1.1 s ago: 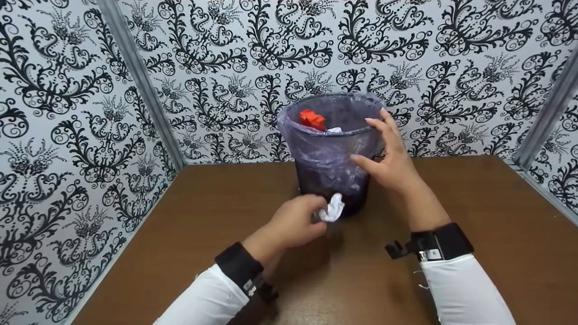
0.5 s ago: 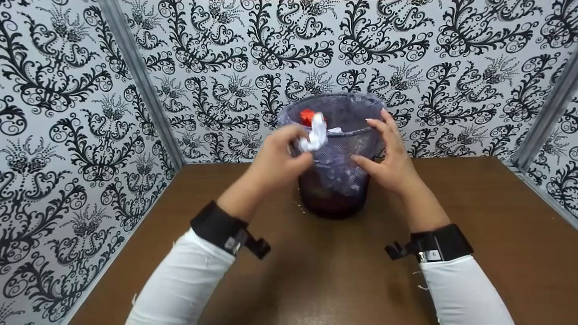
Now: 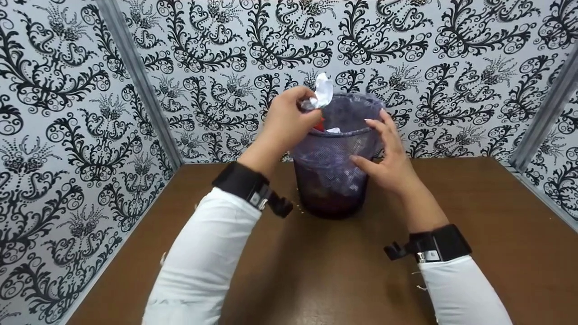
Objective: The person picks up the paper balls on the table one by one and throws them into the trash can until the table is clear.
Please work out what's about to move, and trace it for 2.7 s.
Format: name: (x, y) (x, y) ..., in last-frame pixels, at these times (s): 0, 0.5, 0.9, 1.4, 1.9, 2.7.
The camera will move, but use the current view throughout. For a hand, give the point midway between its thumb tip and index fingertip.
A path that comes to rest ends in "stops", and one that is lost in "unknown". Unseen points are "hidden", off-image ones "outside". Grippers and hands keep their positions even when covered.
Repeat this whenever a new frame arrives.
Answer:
crumpled white paper ball: (321, 92) (336, 101) hidden hidden hidden hidden
left hand: (321, 112) (336, 118) (340, 122) (319, 139) stops

